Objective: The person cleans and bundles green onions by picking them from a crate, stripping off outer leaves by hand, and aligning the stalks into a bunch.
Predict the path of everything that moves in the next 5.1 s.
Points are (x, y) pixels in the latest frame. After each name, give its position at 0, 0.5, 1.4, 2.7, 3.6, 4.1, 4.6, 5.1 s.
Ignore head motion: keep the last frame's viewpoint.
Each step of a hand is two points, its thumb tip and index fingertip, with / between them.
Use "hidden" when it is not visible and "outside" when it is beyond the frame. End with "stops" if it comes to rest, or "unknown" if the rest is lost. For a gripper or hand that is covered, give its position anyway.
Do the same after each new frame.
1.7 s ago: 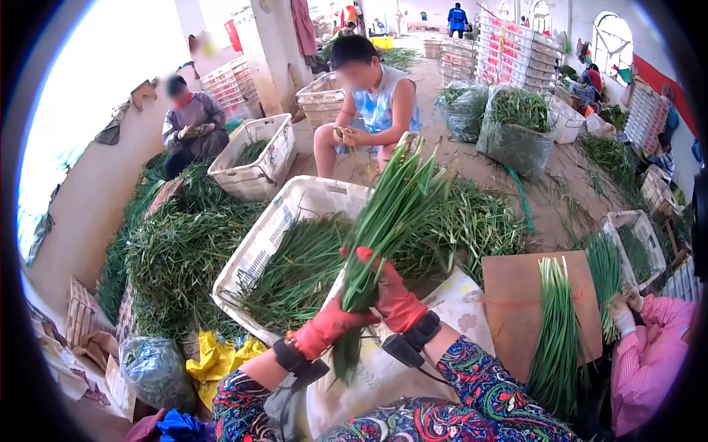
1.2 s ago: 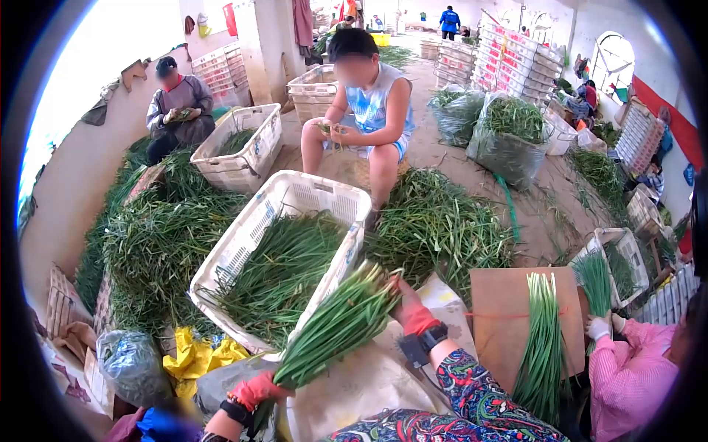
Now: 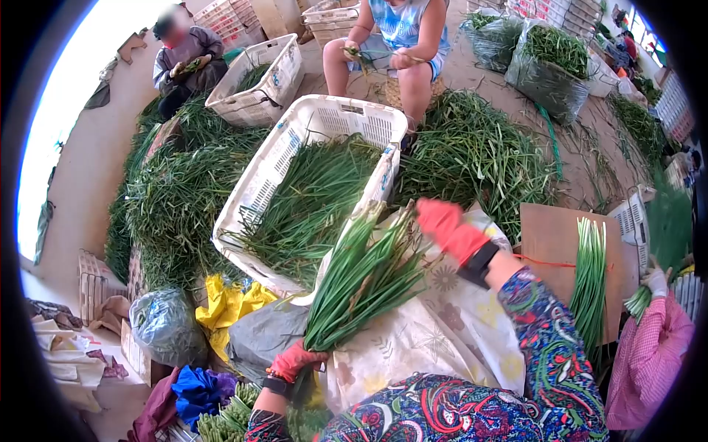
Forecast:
left hand: (326, 357)/(326, 350) (330, 356)/(329, 350) (328, 356)/(328, 351) (310, 355)/(315, 343) (310, 360)/(313, 342) (311, 363)/(312, 344) (312, 362)/(311, 344) (325, 361)/(324, 359)
right hand: (417, 214)/(419, 213) (425, 228)/(426, 208) (551, 147)/(548, 143) (426, 212)/(438, 196) (436, 214)/(439, 200) (430, 194)/(435, 198) (387, 261)/(383, 253) (487, 214)/(488, 209)

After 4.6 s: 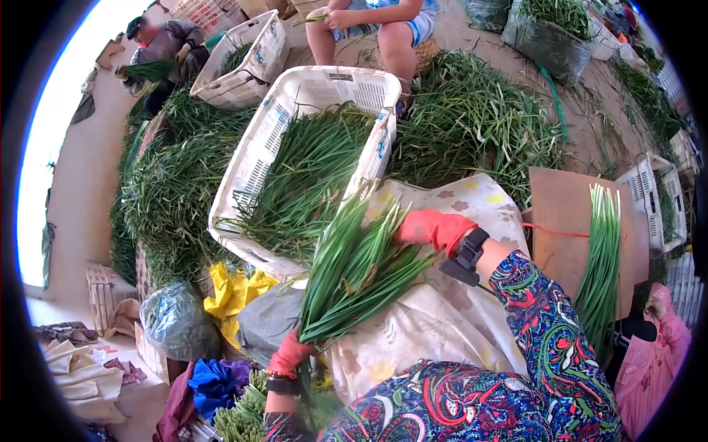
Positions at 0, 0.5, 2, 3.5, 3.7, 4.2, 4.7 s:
bunch of green onions: (354, 278) (357, 274) (356, 274) (354, 276) (352, 273) (351, 283) (338, 288)
left hand: (318, 349)/(315, 329) (330, 347)/(329, 344) (331, 348)/(332, 343) (331, 351)/(329, 341) (323, 349)/(323, 338) (310, 339)/(307, 317) (294, 328)/(294, 299)
right hand: (386, 239)/(382, 230) (494, 182)/(495, 175) (449, 241)/(447, 237) (386, 252)/(385, 259) (386, 291)/(389, 308) (382, 231)/(367, 209) (354, 236)/(343, 237)

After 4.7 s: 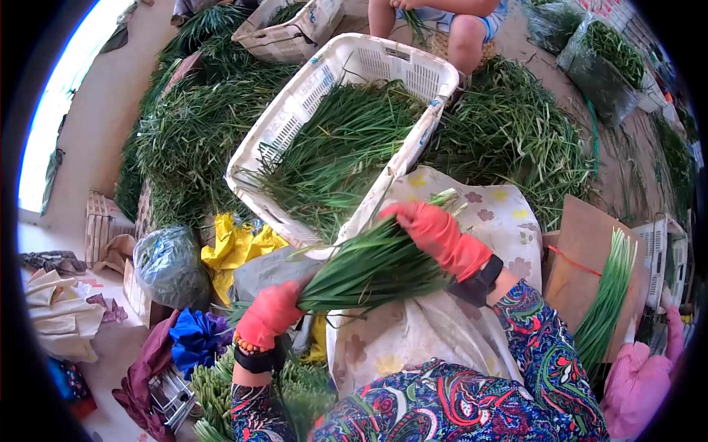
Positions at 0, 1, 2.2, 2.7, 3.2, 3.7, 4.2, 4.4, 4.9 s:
bunch of green onions: (367, 269) (372, 270) (378, 265) (378, 266) (376, 263) (380, 265) (402, 246) (478, 202) (435, 274)
left hand: (310, 303)/(317, 272) (316, 308)/(316, 273) (311, 314)/(310, 284) (311, 314)/(310, 286) (313, 315)/(310, 291) (313, 312)/(313, 283) (332, 238)/(351, 209) (398, 174)/(453, 153) (344, 363)/(369, 321)
right hand: (396, 218)/(384, 217) (391, 245)/(380, 235) (449, 178)/(439, 178) (433, 223)/(431, 207) (532, 160)/(534, 159) (425, 201)/(422, 202) (517, 179)/(504, 165) (453, 293)/(418, 309) (454, 227)/(425, 217)

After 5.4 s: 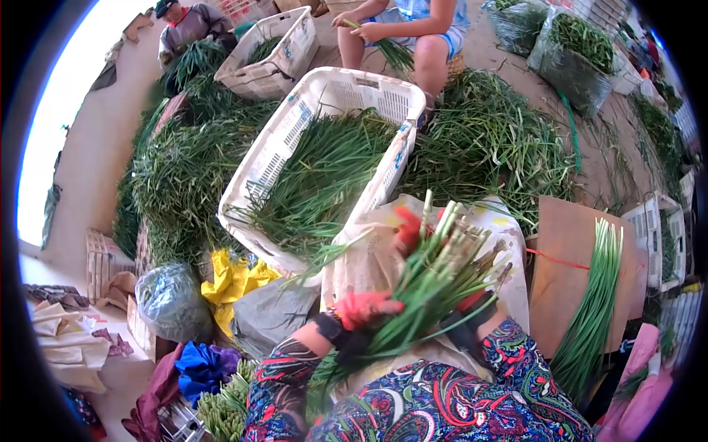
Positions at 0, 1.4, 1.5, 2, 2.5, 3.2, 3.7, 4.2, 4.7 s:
bunch of green onions: (420, 293) (258, 298) (260, 287) (333, 306) (353, 310) (352, 304) (354, 306) (357, 308) (308, 297)
left hand: (392, 317)/(402, 300) (284, 329)/(281, 294) (269, 316)/(287, 279) (315, 346)/(351, 327) (336, 343)/(371, 330) (330, 336)/(370, 325) unknown
right hand: (444, 219)/(403, 217) (358, 262)/(345, 263) (359, 272)/(345, 270) (449, 205)/(437, 208) (394, 278)/(385, 284) (443, 228)/(443, 198) (403, 272)/(395, 275) (499, 156)/(495, 158) (539, 148)/(533, 150)

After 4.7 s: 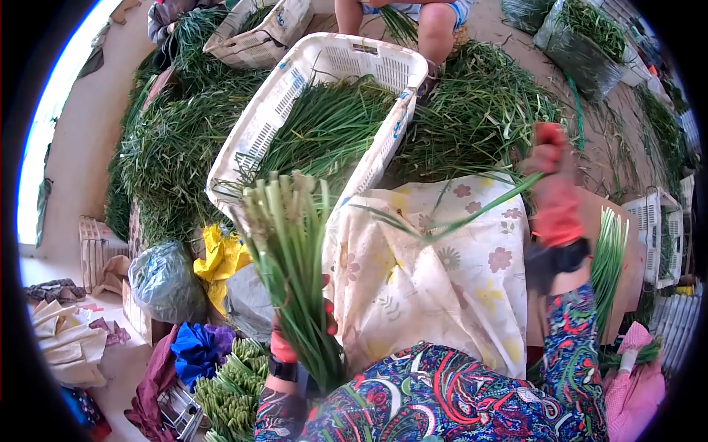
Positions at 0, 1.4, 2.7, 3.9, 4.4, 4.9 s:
bunch of green onions: (299, 282) (346, 299) (348, 301) (366, 284) (353, 287) (358, 289)
left hand: (275, 304)/(325, 283) (323, 339)/(373, 322) (332, 320)/(370, 315) (357, 334)/(379, 318) (331, 325)/(373, 314) (332, 327)/(359, 311)
right hand: (557, 128)/(551, 130) (383, 279)/(371, 269) (378, 285)/(348, 262) (493, 135)/(498, 110) (385, 267)/(382, 232) (393, 298)/(387, 291)

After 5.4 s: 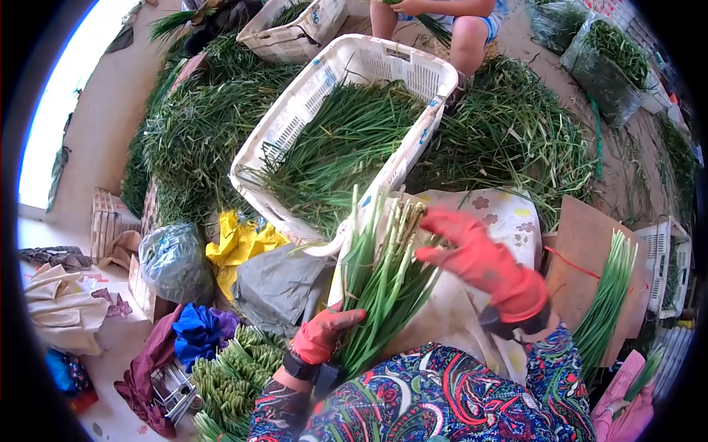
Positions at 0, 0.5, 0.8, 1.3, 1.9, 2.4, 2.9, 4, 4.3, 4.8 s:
bunch of green onions: (382, 285) (375, 285) (381, 286) (399, 298) (400, 287) (385, 288) (394, 289) (381, 287) (378, 289) (402, 290)
left hand: (358, 309)/(369, 303) (348, 296)/(374, 299) (364, 307)/(370, 293) (377, 309)/(381, 289) (373, 313)/(381, 297) (356, 304)/(366, 295) (390, 332)/(391, 295) (354, 325)/(364, 314) (362, 325)/(364, 301) (398, 345)/(393, 284)
right hand: (425, 248)/(423, 215) (406, 273)/(405, 278) (443, 241)/(435, 217) (410, 270)/(396, 267) (544, 113)/(535, 97) (416, 268)/(413, 242) (409, 270)/(409, 266) (411, 255)/(414, 215) (393, 281)/(394, 269) (417, 282)/(408, 276)

